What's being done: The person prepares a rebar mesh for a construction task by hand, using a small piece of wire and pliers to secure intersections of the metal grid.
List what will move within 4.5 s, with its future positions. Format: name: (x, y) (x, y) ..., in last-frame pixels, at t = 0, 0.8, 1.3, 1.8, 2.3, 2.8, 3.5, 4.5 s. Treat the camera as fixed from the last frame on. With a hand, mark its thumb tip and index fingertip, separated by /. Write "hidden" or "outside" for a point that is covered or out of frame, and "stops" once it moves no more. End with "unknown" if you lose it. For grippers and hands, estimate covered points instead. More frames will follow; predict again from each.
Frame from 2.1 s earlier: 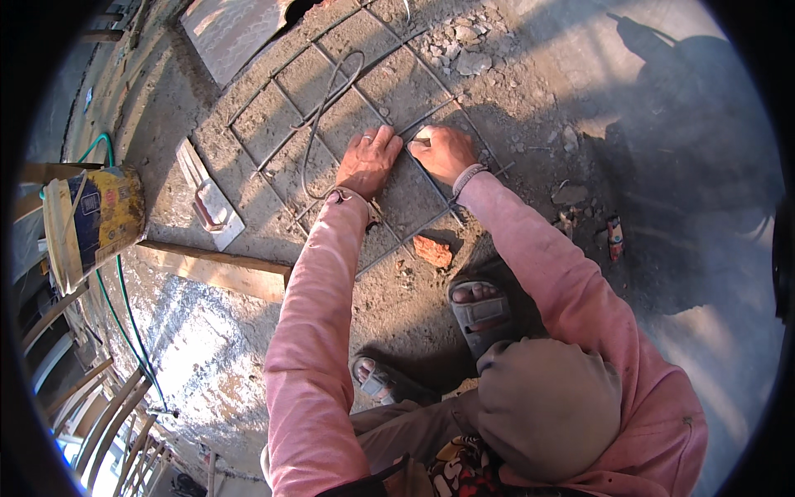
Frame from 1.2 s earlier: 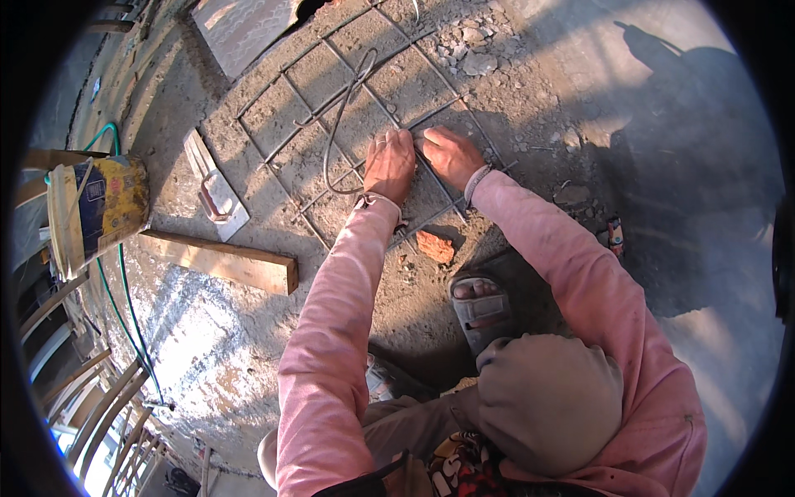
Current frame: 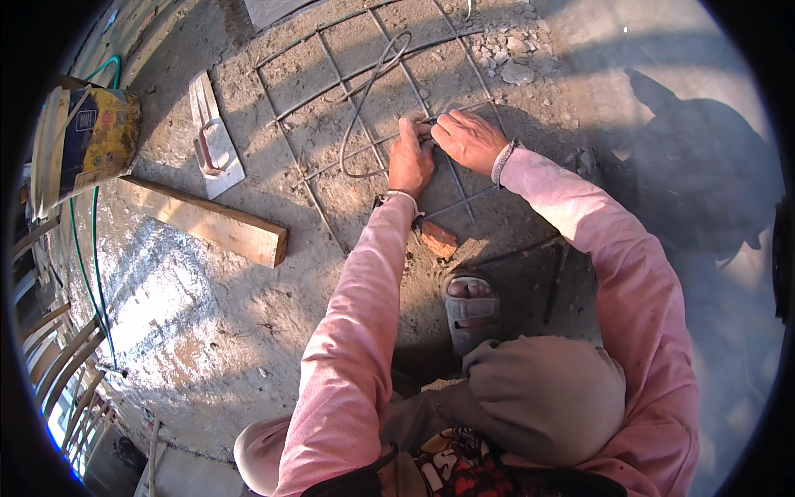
long-handled metal pliers: (549, 255) (549, 255) (549, 255) (572, 257) (562, 217) (475, 181) (446, 157) (425, 162)
short piece of binding wire: (429, 124) (434, 120) (436, 120) (459, 137) (438, 135) (438, 135) (436, 131) (423, 137)
left hand: (429, 141)/(421, 118) (433, 139)/(420, 110) (438, 140)/(426, 112) (465, 153)/(459, 135) (538, 204)/(550, 196) (506, 170)/(507, 162) (487, 131)/(518, 124) (420, 147)/(425, 144)
right hand: (445, 141)/(440, 131) (449, 135)/(451, 128) (442, 131)/(450, 133) (573, 257)/(585, 252) (570, 219)/(572, 192) (538, 210)/(529, 176) (523, 157)/(511, 137) (512, 157)/(488, 116)

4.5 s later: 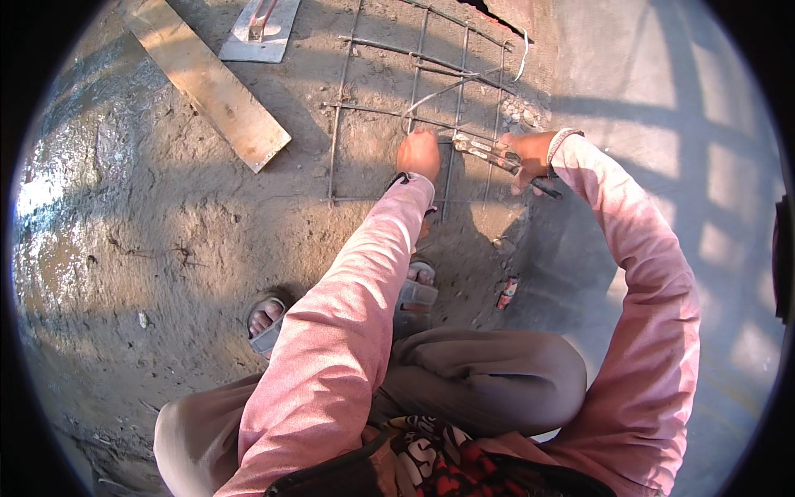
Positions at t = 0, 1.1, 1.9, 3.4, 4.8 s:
long-handled metal pliers: (497, 155) (480, 144) (496, 142) hidden hidden
thin strand of binding wire: hidden hidden hidden (213, 228) (353, 204)
left hand: (427, 142)/(429, 143) (423, 140)/(425, 138) (426, 137)/(430, 137) (223, 211)/(229, 215) (361, 229)/(337, 200)
right hand: (517, 184)/(506, 150) (504, 144)/(503, 144) (516, 135)/(519, 134) (338, 193)/(328, 185) (367, 191)/(359, 196)

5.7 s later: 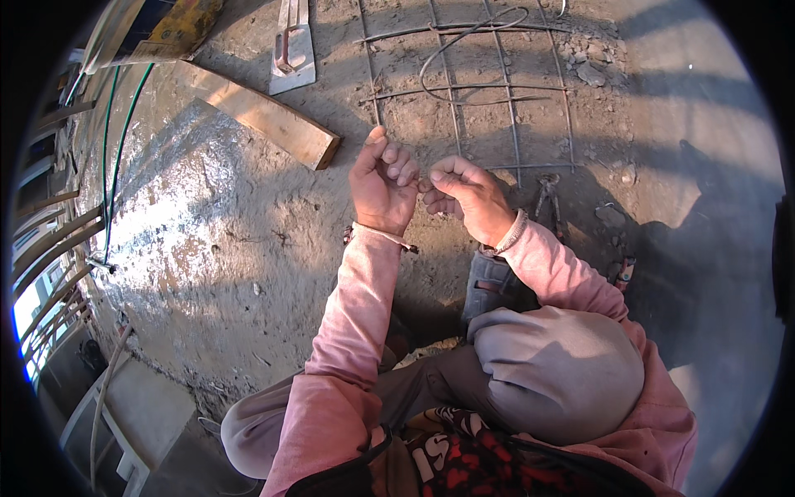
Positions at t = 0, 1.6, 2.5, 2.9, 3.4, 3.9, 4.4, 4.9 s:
thin strand of binding wire: (420, 181) (449, 175) (358, 214) (380, 196) (399, 208) (406, 189) (430, 211) (437, 238)
left hand: (382, 141)/(380, 132) (413, 140)/(414, 134) (347, 243)/(342, 241) (368, 230)/(370, 210) (369, 221)/(368, 212) (398, 213)/(387, 199) (423, 211)/(426, 229) (426, 237)/(427, 254)
right hand: (439, 174)/(432, 177) (477, 183)/(473, 191) (377, 206)/(382, 209) (406, 214)/(411, 215) (411, 210)/(409, 214) (422, 195)/(418, 192) (442, 202)/(443, 203) (453, 240)/(458, 232)

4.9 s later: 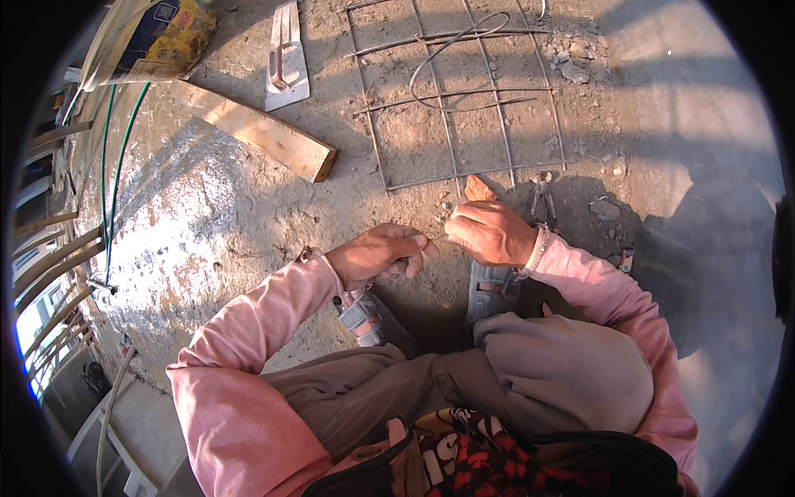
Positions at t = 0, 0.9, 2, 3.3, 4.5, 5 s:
thin strand of binding wire: (437, 240) (440, 239) (479, 176) (440, 126) (432, 117) (432, 115)
left hand: (426, 239)/(428, 257) (433, 244)/(436, 264) (479, 174)/(491, 186) (439, 131)/(440, 135) (431, 119)/(427, 116) (437, 130)/(430, 123)
right hand: (453, 241)/(457, 233) (461, 233)/(457, 230) (539, 150)/(486, 139) (503, 139)/(499, 130) (477, 111)/(471, 111) (474, 102)/(472, 108)

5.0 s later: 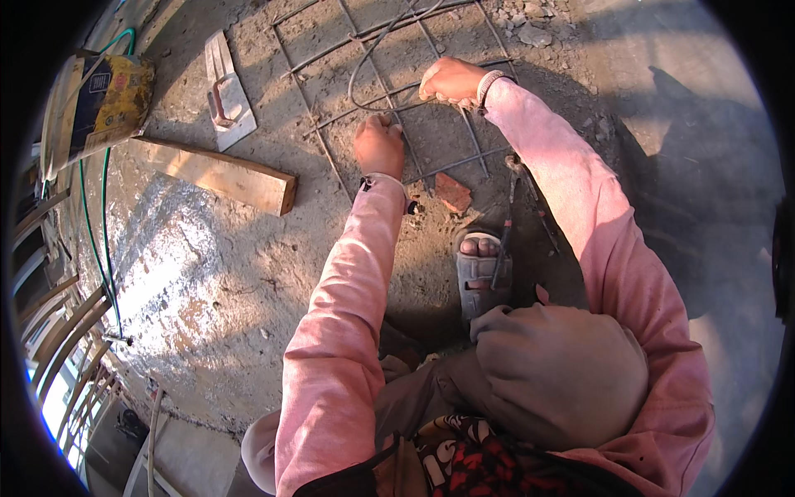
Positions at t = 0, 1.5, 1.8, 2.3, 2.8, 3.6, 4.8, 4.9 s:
thin strand of binding wire: (388, 116) (391, 113) (389, 113) (399, 117) (404, 120) (395, 109) (404, 117) (405, 117)
left hand: (396, 130)/(387, 124) (396, 126)/(395, 118) (393, 129)/(392, 119) (393, 111)/(391, 109) (401, 107)/(399, 103) (394, 105)/(398, 118) (399, 126)/(409, 122) (405, 127)/(412, 121)
right hand: (426, 93)/(426, 99) (421, 88)/(423, 96) (417, 95)/(428, 104) (422, 136)/(412, 124) (394, 155)/(387, 154) (458, 168)/(455, 151) (530, 218)/(544, 203) (533, 212)/(542, 202)

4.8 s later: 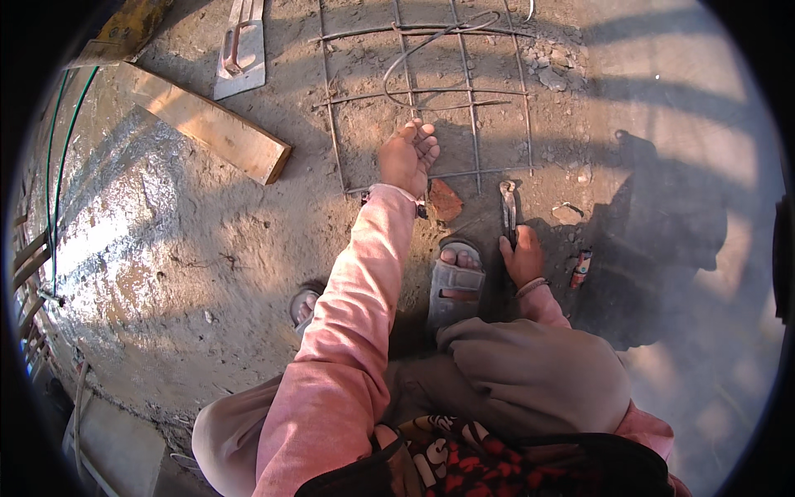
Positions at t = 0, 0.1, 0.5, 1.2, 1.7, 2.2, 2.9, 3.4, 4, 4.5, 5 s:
long-handled metal pliers: (509, 216) (513, 211) (472, 173) (426, 163) (430, 155) (450, 130) (468, 135) (467, 145) (461, 145) (462, 144) (475, 191)
thin strand of binding wire: (415, 117) (418, 117) (425, 116) (420, 117) (415, 113) (423, 108) (429, 107) (429, 105) (428, 106) (424, 104) (420, 107)
left hand: (408, 125)/(418, 123) (414, 126)/(422, 123) (427, 131)/(427, 122) (428, 137)/(426, 126) (446, 118)/(455, 123) (463, 99)/(471, 105) (467, 99)/(475, 99) (467, 102)/(475, 102) (465, 112)/(474, 112) (454, 107)/(466, 108) (480, 140)/(490, 145)
right hand: (502, 239)/(518, 228) (509, 234)/(518, 226) (500, 197)/(489, 181) (478, 179)/(463, 156) (471, 158)/(461, 169) (517, 140)/(519, 150) (527, 135)/(527, 165) (520, 140)/(521, 167) (509, 155)/(513, 173) (513, 160)/(514, 177) (501, 226)/(500, 223)

